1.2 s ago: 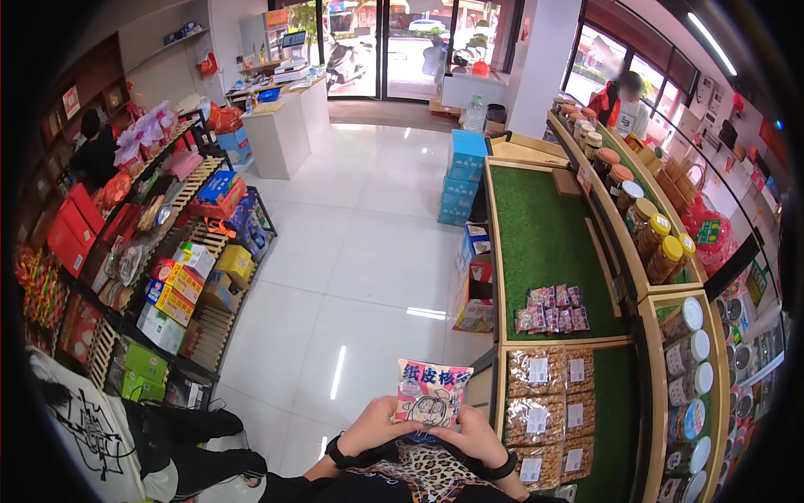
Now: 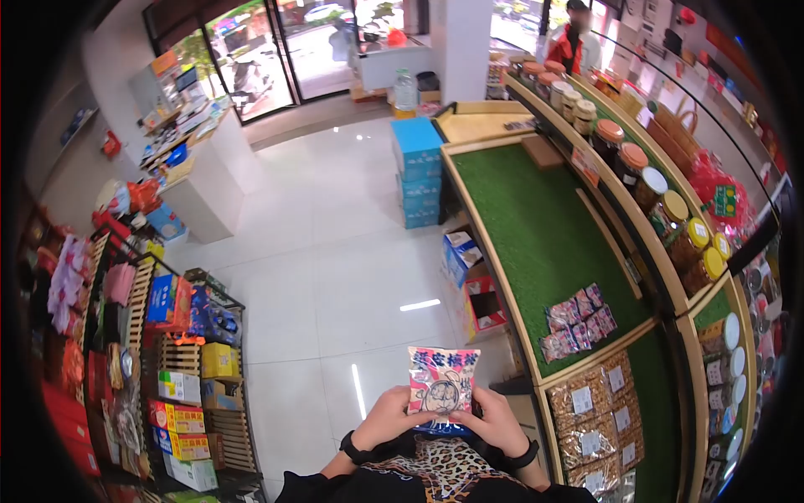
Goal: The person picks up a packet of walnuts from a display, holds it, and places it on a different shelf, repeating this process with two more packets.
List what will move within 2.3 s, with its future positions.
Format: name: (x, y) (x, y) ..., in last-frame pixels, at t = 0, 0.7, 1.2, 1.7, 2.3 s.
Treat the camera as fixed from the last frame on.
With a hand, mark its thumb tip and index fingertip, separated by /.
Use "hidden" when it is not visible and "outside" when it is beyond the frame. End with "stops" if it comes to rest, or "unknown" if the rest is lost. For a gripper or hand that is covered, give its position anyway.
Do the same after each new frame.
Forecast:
pink walnut packet: (441, 381) (554, 300) (581, 295) (547, 317) (548, 322)
left hand: (435, 418)/(433, 402) (553, 313)/(545, 304) (579, 283)/(577, 281) (548, 313)/(551, 315) (536, 326)/(536, 326)
right hand: (451, 415)/(465, 401) (570, 318)/(574, 307) (588, 308)/(598, 304) (549, 318)/(556, 323) (555, 335)/(553, 336)

